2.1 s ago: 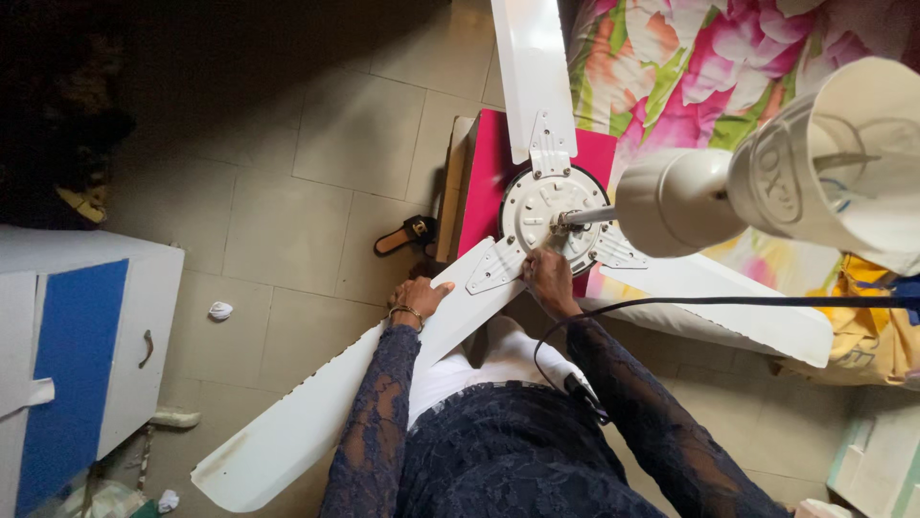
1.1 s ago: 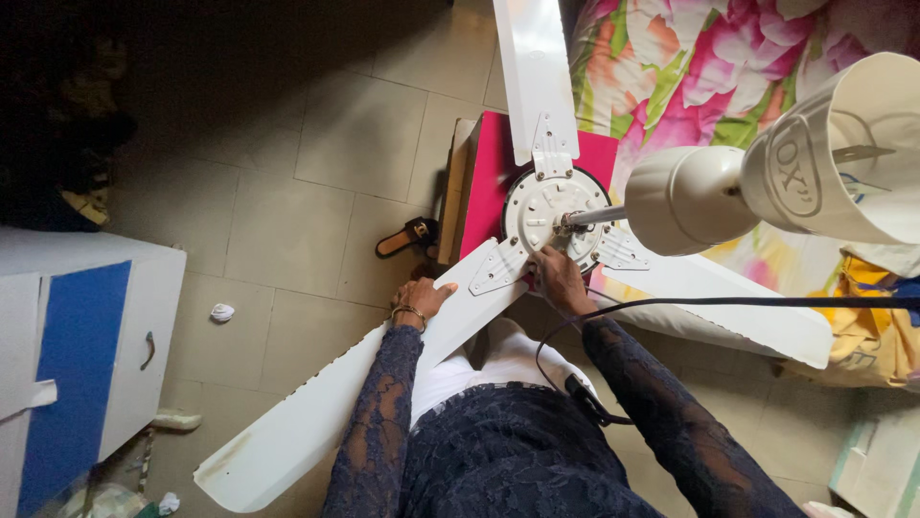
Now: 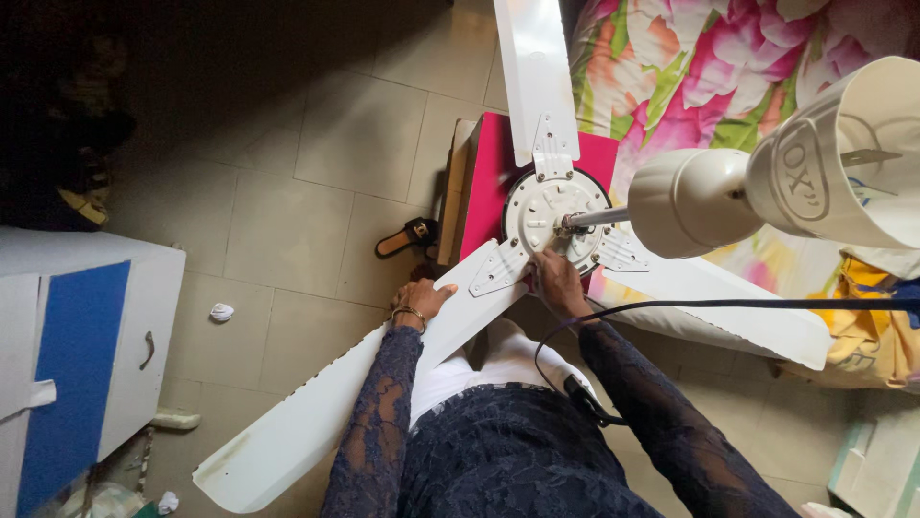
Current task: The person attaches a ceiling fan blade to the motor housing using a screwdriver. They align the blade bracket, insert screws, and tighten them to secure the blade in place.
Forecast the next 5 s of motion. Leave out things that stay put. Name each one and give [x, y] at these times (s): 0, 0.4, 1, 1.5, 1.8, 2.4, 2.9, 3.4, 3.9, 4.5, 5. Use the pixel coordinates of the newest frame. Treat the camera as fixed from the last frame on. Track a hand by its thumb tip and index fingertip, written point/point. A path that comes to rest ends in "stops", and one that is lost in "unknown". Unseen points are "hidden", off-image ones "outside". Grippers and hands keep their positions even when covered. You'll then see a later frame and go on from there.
right hand: [530, 267]/[532, 267] [532, 273]/[529, 267] [532, 272]/[528, 266] [534, 273]/[532, 266] [527, 265]/[538, 266] [529, 264]/[534, 260] [531, 266]/[531, 264] [516, 242]/[512, 238] [516, 244]/[520, 240] [508, 245]/[519, 241] [506, 239]/[515, 239]

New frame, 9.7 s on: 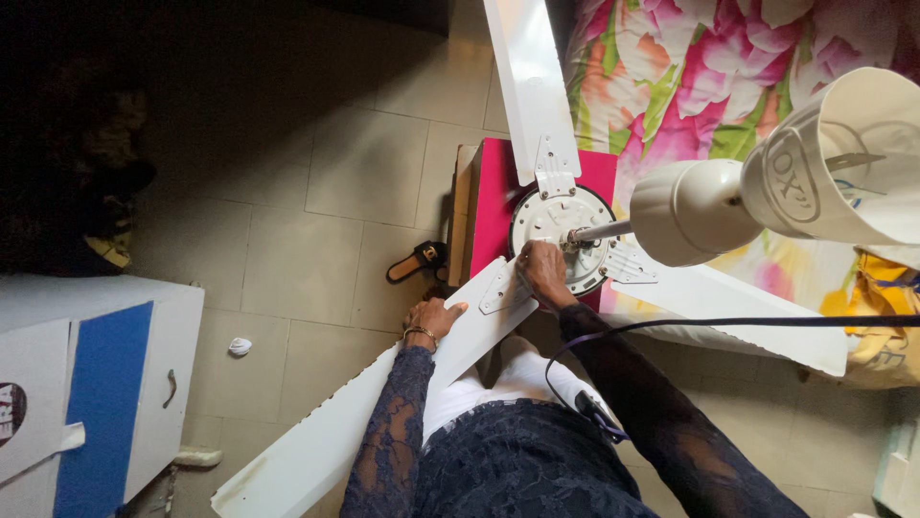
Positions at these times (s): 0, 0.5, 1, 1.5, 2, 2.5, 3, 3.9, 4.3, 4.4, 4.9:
white fan blade: [361, 403] [359, 401] [359, 403] [359, 397] [360, 395] [354, 392] [350, 379] [428, 343] [431, 332] stops
left hand: [465, 306]/[444, 312] [465, 306]/[445, 310] [465, 306]/[444, 310] [465, 304]/[444, 309] [465, 304]/[443, 308] [464, 304]/[442, 307] [460, 302]/[440, 304] [454, 292]/[429, 293] stops
right hand: [521, 256]/[523, 255] [521, 260]/[528, 262] [539, 281]/[545, 281] [541, 281]/[542, 277] [540, 283]/[542, 283] [520, 259]/[525, 255] [518, 254]/[522, 252] [528, 273]/[533, 274] [523, 272]/[524, 274] [523, 270]/[531, 270] [523, 273]/[532, 271]

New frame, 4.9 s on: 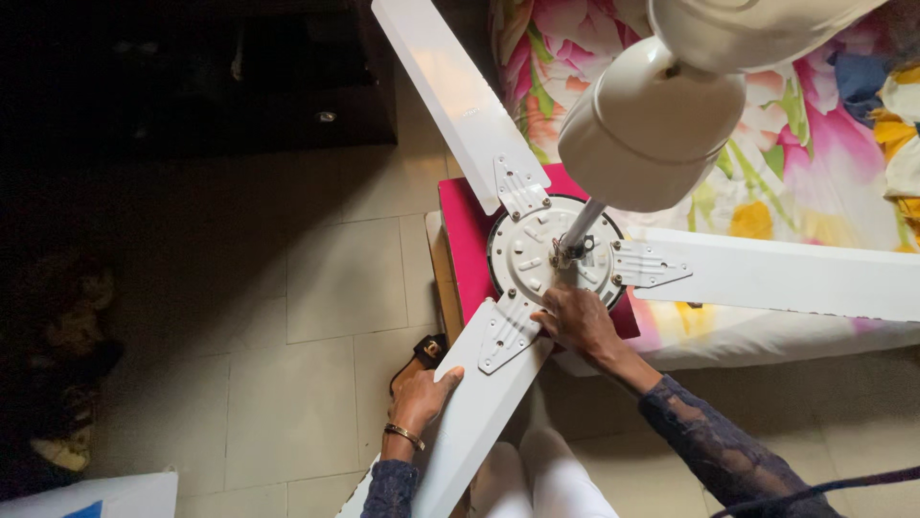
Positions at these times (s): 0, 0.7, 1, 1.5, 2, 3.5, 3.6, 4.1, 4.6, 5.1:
white fan blade: [454, 439] [456, 440] [458, 439] [459, 436] [460, 439] [452, 452] [451, 454] [454, 464] [449, 504] [462, 508]
left hand: [460, 369]/[440, 385] [463, 373]/[444, 388] [463, 375]/[446, 390] [463, 370]/[441, 384] [465, 370]/[445, 384] [467, 371]/[447, 383] [467, 373]/[447, 384] [473, 390]/[452, 401] [471, 401]/[451, 413] [479, 406]/[459, 422]
right hand: [539, 316]/[550, 308] [541, 314]/[548, 320] [540, 316]/[555, 318] [539, 308]/[549, 308] [542, 308]/[549, 313] [542, 315]/[545, 318] [541, 320]/[549, 322] [549, 326]/[558, 321] [554, 336]/[566, 325] [559, 341]/[574, 335]

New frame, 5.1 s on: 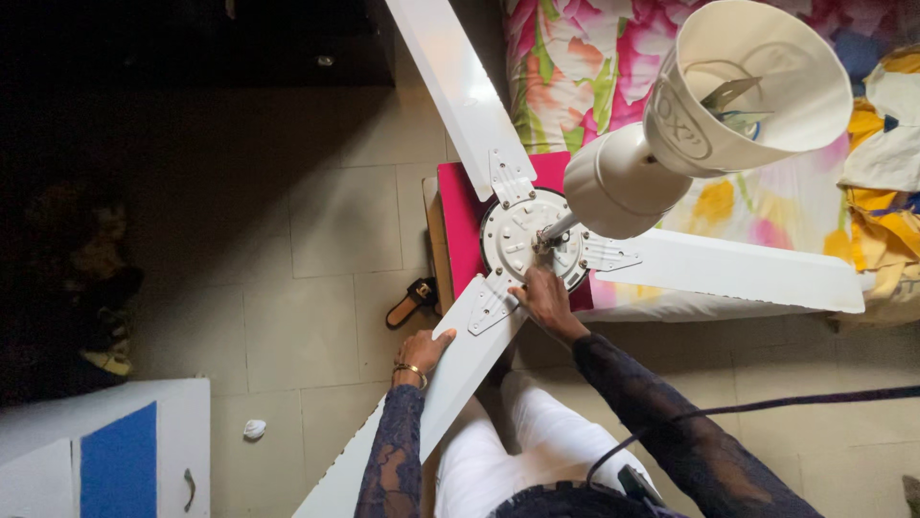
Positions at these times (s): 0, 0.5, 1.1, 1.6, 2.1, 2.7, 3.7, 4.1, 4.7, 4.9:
right hand: [516, 290]/[528, 286] [513, 294]/[523, 293] [516, 296]/[521, 294] [517, 295]/[520, 293] [516, 297]/[520, 295] [528, 270]/[533, 264] [495, 282]/[498, 276] stops

